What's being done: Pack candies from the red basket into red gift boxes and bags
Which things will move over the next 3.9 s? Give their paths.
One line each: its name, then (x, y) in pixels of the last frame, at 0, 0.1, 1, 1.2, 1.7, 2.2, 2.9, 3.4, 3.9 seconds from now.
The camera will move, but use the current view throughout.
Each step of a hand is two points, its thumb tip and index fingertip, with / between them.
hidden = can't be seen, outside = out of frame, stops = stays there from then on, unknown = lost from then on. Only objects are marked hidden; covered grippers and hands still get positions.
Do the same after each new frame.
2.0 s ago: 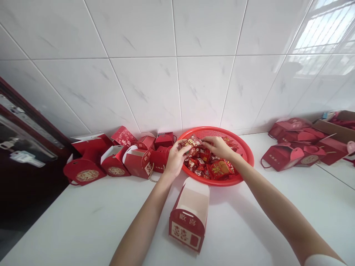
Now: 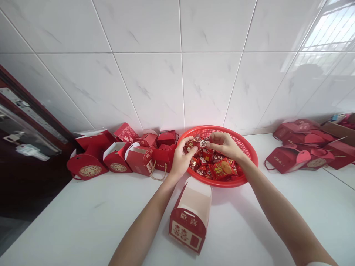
left hand: (198, 146)/(194, 138) (198, 147)/(194, 138) (192, 144)/(187, 136) (193, 144)/(188, 136) (194, 145)/(189, 137) (195, 145)/(189, 137) (196, 147)/(193, 139) (197, 146)/(193, 139) (192, 144)/(188, 136)
right hand: (204, 145)/(210, 146) (204, 145)/(210, 146) (205, 166)/(195, 157) (204, 170)/(194, 155) (202, 161)/(201, 164) (198, 162)/(202, 165) (201, 146)/(199, 146) (202, 144)/(197, 145) (206, 151)/(202, 149)

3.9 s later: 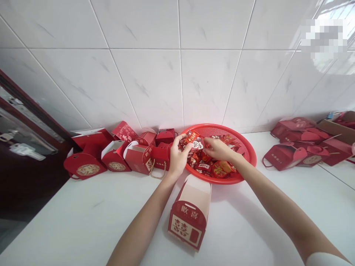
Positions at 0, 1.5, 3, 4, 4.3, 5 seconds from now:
red candy packet with white label: hidden (214, 132) (202, 144) (198, 143) (197, 142) (191, 147)
left hand: (191, 142)/(187, 135) (191, 143)/(189, 135) (194, 145)/(195, 141) (192, 143)/(190, 140) stops
right hand: (205, 150)/(201, 147) (211, 136)/(215, 130) (201, 147)/(198, 140) (200, 143)/(203, 139) (200, 144)/(204, 140) (205, 147)/(198, 155)

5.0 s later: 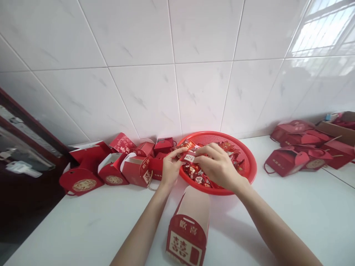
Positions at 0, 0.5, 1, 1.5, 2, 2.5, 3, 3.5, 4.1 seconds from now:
handful of red wrapped candies: (187, 149) (178, 149) (182, 152) (186, 159) (195, 168) (194, 167) (194, 184) (176, 205) (186, 186)
red candy packet with white label: (189, 157) (174, 154) (178, 159) hidden hidden hidden hidden hidden hidden
left hand: (190, 157)/(187, 149) (180, 156)/(178, 148) (185, 160)/(182, 151) (189, 162)/(188, 157) (199, 172)/(200, 157) (199, 175)/(195, 147) (199, 189)/(198, 165) (180, 211)/(187, 188) (191, 195)/(192, 170)
right hand: (203, 157)/(196, 166) (179, 164)/(179, 168) (190, 165)/(189, 167) (198, 190)/(195, 192) (199, 170)/(207, 160) (201, 166)/(211, 159) (208, 179)/(210, 174) (200, 207)/(192, 204) (187, 200)/(188, 181)

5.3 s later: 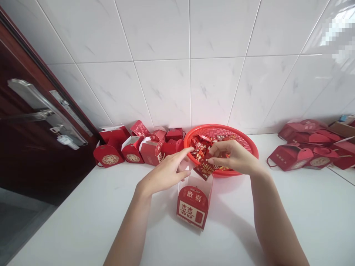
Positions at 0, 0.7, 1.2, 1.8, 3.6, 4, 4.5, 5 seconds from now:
red gift box with double-happiness label: (195, 199) (195, 199) (195, 199) (184, 174) (178, 177) (178, 178) (179, 181) (180, 183)
handful of red wrapped candies: (204, 169) (195, 206) (195, 206) (195, 206) hidden hidden hidden hidden
left hand: (189, 171)/(194, 149) (188, 210)/(198, 173) (184, 203)/(196, 169) (176, 180)/(184, 157) (178, 176)/(170, 169) (176, 174)/(175, 163) (177, 177)/(175, 173) (179, 181)/(176, 175)
right hand: (208, 161)/(212, 162) (203, 181)/(200, 180) (210, 176)/(210, 179) (190, 158)/(199, 163) (192, 175)/(189, 180) (192, 175)/(192, 181) (192, 178)/(193, 182) (202, 173)/(199, 176)

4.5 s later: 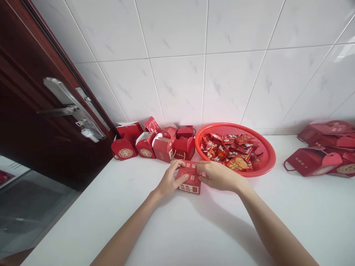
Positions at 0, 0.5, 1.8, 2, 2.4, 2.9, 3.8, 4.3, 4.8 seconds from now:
red gift box with double-happiness label: (190, 178) (191, 180) (194, 183) (194, 184) (194, 183) (194, 183) (195, 183) (206, 193) (300, 188)
left hand: (188, 174)/(186, 169) (190, 177)/(186, 172) (191, 187)/(189, 174) (191, 187)/(189, 174) (192, 188)/(189, 175) (191, 188)/(189, 175) (195, 186)/(191, 173) (204, 209)/(204, 187) (218, 236)/(223, 210)
right hand: (203, 175)/(205, 180) (213, 171)/(211, 174) (196, 190)/(198, 182) (195, 190)/(197, 181) (195, 191)/(196, 181) (196, 189)/(200, 184) (196, 189)/(188, 176) (204, 212)/(201, 185) (293, 187)/(283, 164)

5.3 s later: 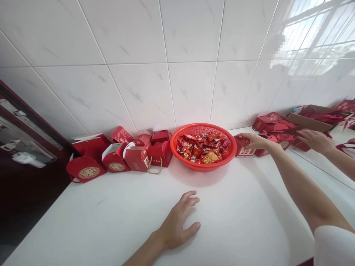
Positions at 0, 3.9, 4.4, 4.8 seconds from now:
left hand: (197, 225)/(201, 204) (185, 168)/(189, 173) (80, 154)/(74, 156) unknown

